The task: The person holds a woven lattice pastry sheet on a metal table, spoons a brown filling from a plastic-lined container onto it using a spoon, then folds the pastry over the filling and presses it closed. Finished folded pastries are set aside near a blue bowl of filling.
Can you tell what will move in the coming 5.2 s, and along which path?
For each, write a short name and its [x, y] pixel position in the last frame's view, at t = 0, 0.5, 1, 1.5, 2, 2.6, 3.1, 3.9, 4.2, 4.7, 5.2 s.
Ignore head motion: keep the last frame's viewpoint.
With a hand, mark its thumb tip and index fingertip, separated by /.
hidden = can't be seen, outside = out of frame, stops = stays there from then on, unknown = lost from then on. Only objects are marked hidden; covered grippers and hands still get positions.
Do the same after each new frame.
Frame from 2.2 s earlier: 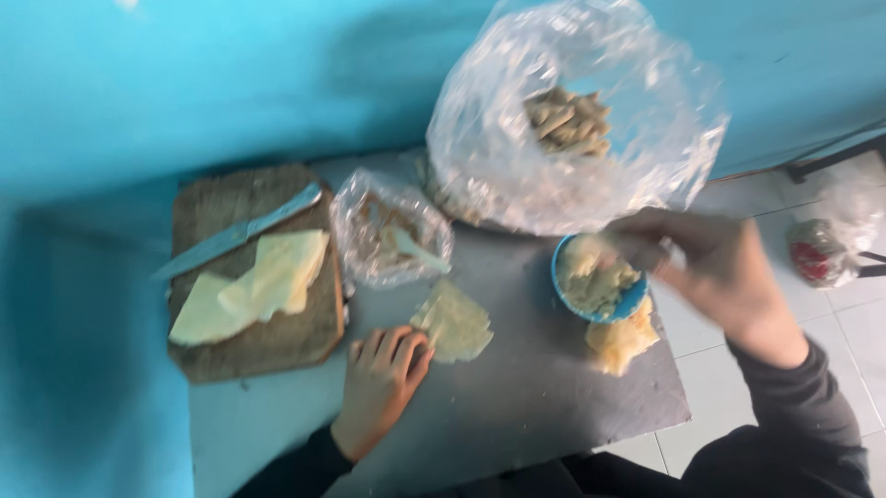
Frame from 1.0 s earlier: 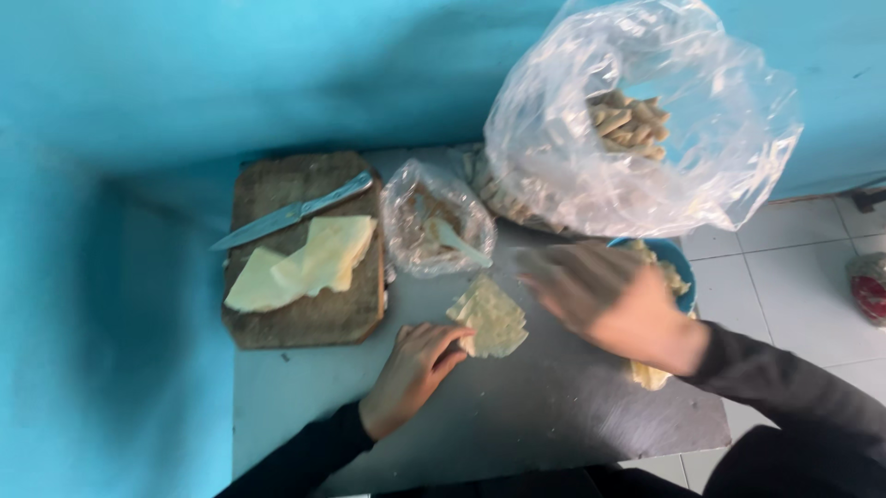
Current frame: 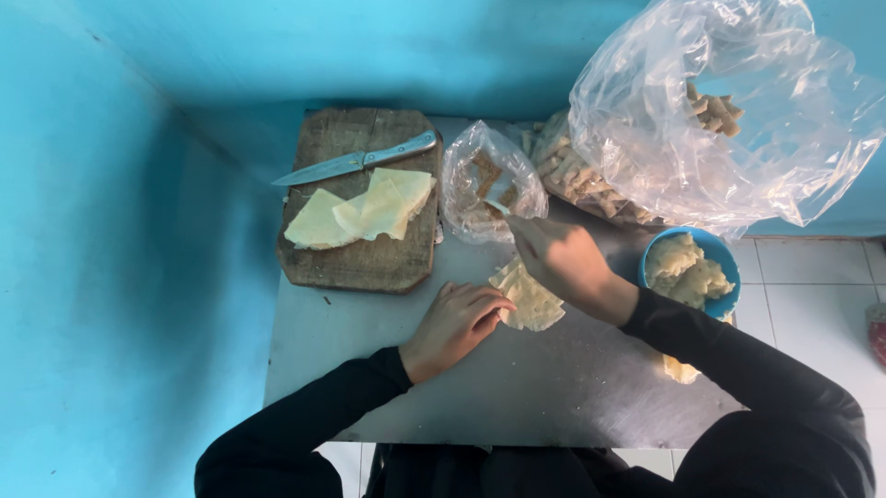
pale plastic spoon: [498, 209] [519, 206] [543, 229] [546, 295] [538, 312] [550, 304] [537, 215] [550, 243] [560, 292] [542, 311] [546, 208]
left hand: [496, 320]/[511, 307] [496, 323]/[506, 311] [494, 317]/[496, 307] [502, 309]/[496, 303] [503, 311]/[495, 306] [498, 314]/[495, 306] [498, 316]/[494, 307] [497, 318]/[493, 308] [504, 316]/[492, 310] [504, 313]/[494, 306] [503, 311]/[492, 302]
right hand: [522, 239]/[514, 218] [549, 209]/[535, 202] [594, 234]/[575, 229] [587, 301]/[572, 290] [587, 350]/[565, 324] [592, 311]/[574, 301] [572, 246]/[565, 224] [601, 251]/[583, 242] [599, 307]/[587, 292] [592, 347]/[575, 325] [572, 253]/[571, 226]

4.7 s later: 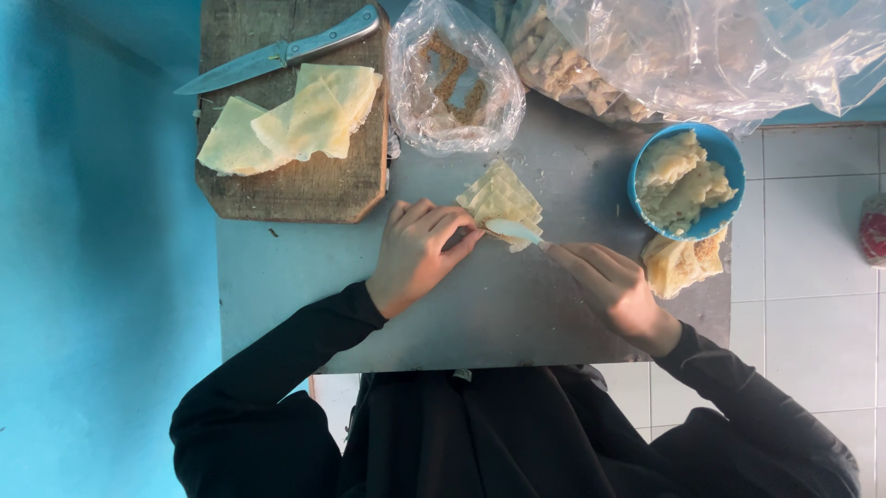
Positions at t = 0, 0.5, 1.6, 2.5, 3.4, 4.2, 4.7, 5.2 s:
pale plastic spoon: [519, 232] [522, 109] [470, 112] stops
left hand: [478, 236]/[466, 229] [477, 233]/[464, 225] [474, 228]/[464, 222] [486, 238]/[482, 229] [466, 252]/[490, 232] [459, 251]/[484, 234] [460, 249]/[484, 232] [469, 255]/[486, 233]
right hand: [574, 268]/[556, 246] [554, 164]/[553, 131] unknown

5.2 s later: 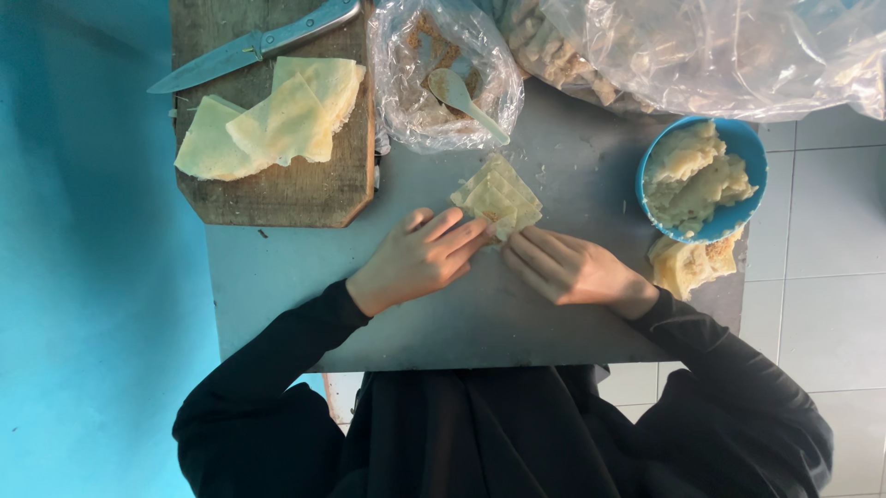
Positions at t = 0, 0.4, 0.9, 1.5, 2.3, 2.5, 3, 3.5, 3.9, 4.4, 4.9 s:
left hand: [469, 250]/[486, 228] [480, 248]/[481, 229] [484, 228]/[485, 211] [467, 237]/[477, 222] [469, 234]/[488, 214] [483, 224]/[486, 214] [493, 218]/[488, 210] [480, 226]/[483, 205] [487, 220]/[484, 203] [491, 219]/[487, 200] [488, 209]/[487, 189]
right hand: [534, 258]/[512, 242] [514, 235]/[511, 219] [525, 249]/[511, 221] [510, 229]/[514, 213] [513, 237]/[508, 220] [521, 230]/[507, 212] [515, 210]/[510, 199] [520, 230]/[507, 205] [512, 218]/[505, 200] [514, 212]/[506, 195] [516, 206]/[503, 189]

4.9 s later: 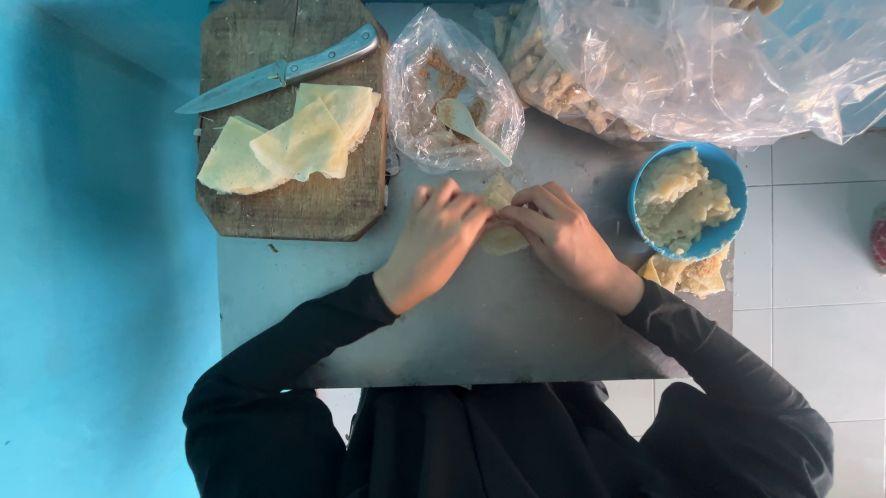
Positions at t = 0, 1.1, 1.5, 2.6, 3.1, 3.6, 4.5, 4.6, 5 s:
pale plastic spoon: [471, 129] [471, 129] [471, 129] [471, 129] [471, 129] [473, 125] [468, 119] [470, 122] [484, 106]
thin pastry wrapper: [496, 213] [494, 197] [503, 189] [861, 56] hidden hidden hidden hidden hidden
left hand: [488, 229]/[488, 209] [475, 223]/[479, 199] [475, 236]/[468, 222] [469, 229]/[467, 220] [471, 226]/[472, 215] [475, 226]/[476, 216] [473, 238]/[487, 216] [473, 238]/[487, 218] [469, 240]/[485, 225]
right hand: [515, 227]/[503, 210] [513, 214]/[503, 193] [510, 201]/[509, 184] [836, 111]/[884, 99] [543, 180]/[543, 156] [486, 150]/[499, 131] [503, 145]/[492, 118] [503, 139]/[497, 124] [532, 116]/[521, 106]

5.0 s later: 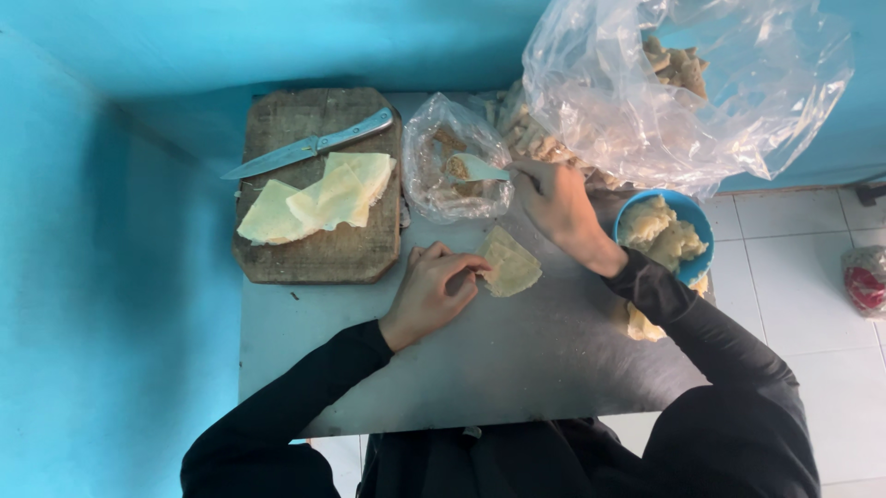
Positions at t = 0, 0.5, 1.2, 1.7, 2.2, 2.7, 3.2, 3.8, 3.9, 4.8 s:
pale plastic spoon: [480, 169] [534, 252] [525, 264] [520, 258] [518, 271] [526, 269] [482, 172] [470, 175] stops
right hand: [522, 175]/[512, 168] [576, 251]/[564, 239] [555, 271]/[548, 260] [565, 282]/[553, 258] [577, 299]/[550, 267] [562, 277]/[555, 266] [504, 207]/[508, 165] [535, 280]/[540, 260] [532, 279]/[539, 263] [512, 288]/[511, 271]

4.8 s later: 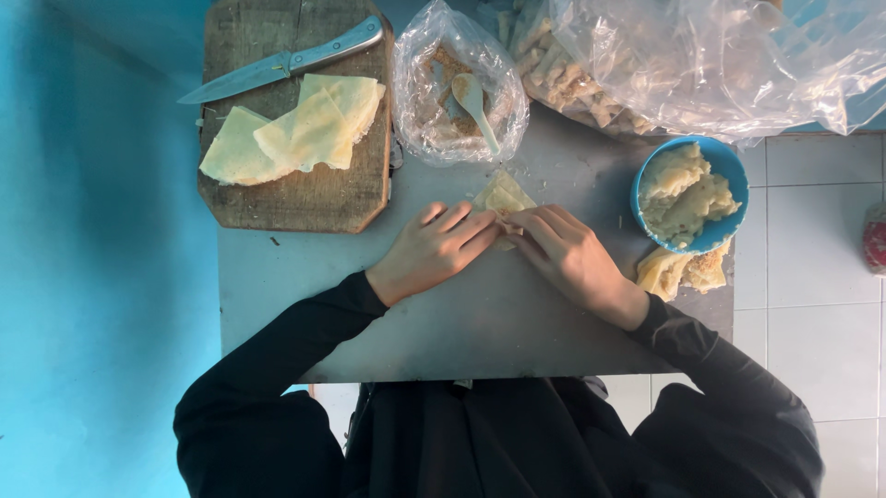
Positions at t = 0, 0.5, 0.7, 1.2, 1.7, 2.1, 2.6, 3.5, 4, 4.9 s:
thin pastry wrapper: [504, 209] [505, 209] [506, 210] [504, 204] [501, 201] [500, 203] [502, 203] [501, 205] [498, 200] [495, 190]
left hand: [473, 240]/[494, 222] [469, 241]/[496, 222] [471, 243]/[497, 222] [494, 244]/[495, 221] [486, 238]/[499, 219] [491, 239]/[495, 216] [490, 225]/[494, 211] [489, 215]/[475, 209] [484, 213]/[486, 197] [489, 208]/[485, 191]
right hand: [514, 241]/[515, 223] [535, 264]/[522, 237] [545, 266]/[520, 243] [528, 240]/[521, 217] [523, 244]/[512, 218] [517, 236]/[507, 212] [521, 213]/[514, 202] [519, 206]/[513, 197] [518, 214]/[504, 197] [524, 203]/[502, 186]

